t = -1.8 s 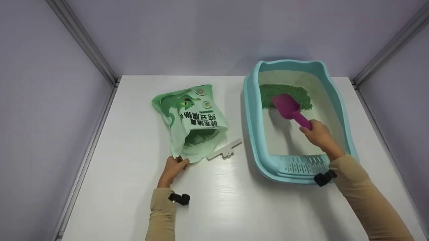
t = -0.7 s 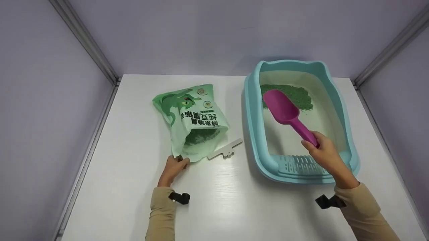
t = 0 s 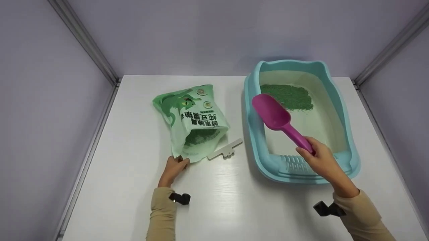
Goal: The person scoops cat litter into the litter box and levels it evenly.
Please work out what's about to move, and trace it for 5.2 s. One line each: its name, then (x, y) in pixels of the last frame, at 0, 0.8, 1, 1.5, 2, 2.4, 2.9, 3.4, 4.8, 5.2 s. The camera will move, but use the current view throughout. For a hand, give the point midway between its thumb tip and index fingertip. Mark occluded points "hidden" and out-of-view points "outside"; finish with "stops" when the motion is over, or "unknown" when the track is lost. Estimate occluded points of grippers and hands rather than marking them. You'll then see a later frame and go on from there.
magenta plastic scoop: (278, 118) (255, 136) (249, 141) (238, 152) (227, 166) (223, 173) (218, 180) (212, 182) stops
right hand: (297, 143) (278, 156) (273, 161) (262, 169) (253, 179) (249, 184) (244, 188) (240, 188) (240, 183) (236, 183)

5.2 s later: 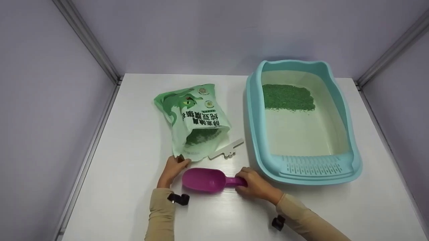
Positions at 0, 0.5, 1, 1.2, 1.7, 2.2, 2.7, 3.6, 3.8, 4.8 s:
left hand: (188, 160) (183, 157) (174, 148) (174, 147) (177, 149) (177, 149) (177, 149) (168, 151) (166, 150) (163, 144)
right hand: (237, 183) (229, 175) (223, 161) (222, 155) (228, 138) (230, 130) (230, 128) (233, 125) stops

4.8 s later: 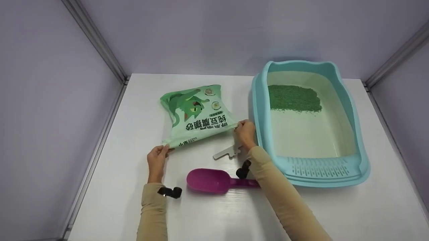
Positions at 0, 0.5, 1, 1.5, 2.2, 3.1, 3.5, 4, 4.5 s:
white bag clip: (230, 149) (230, 149) (230, 149) (230, 149) (229, 150) (227, 151) (221, 148) (215, 143) (210, 139)
right hand: (239, 124) (239, 125) (240, 124) (237, 129) (236, 148) (232, 149) (224, 148) (218, 145) (214, 143)

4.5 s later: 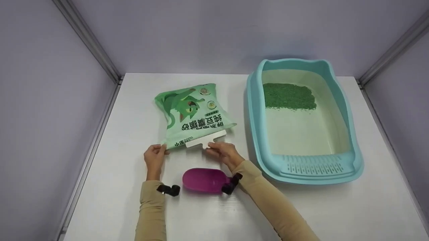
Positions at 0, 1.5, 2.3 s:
left hand: (166, 144) (181, 142) (182, 143)

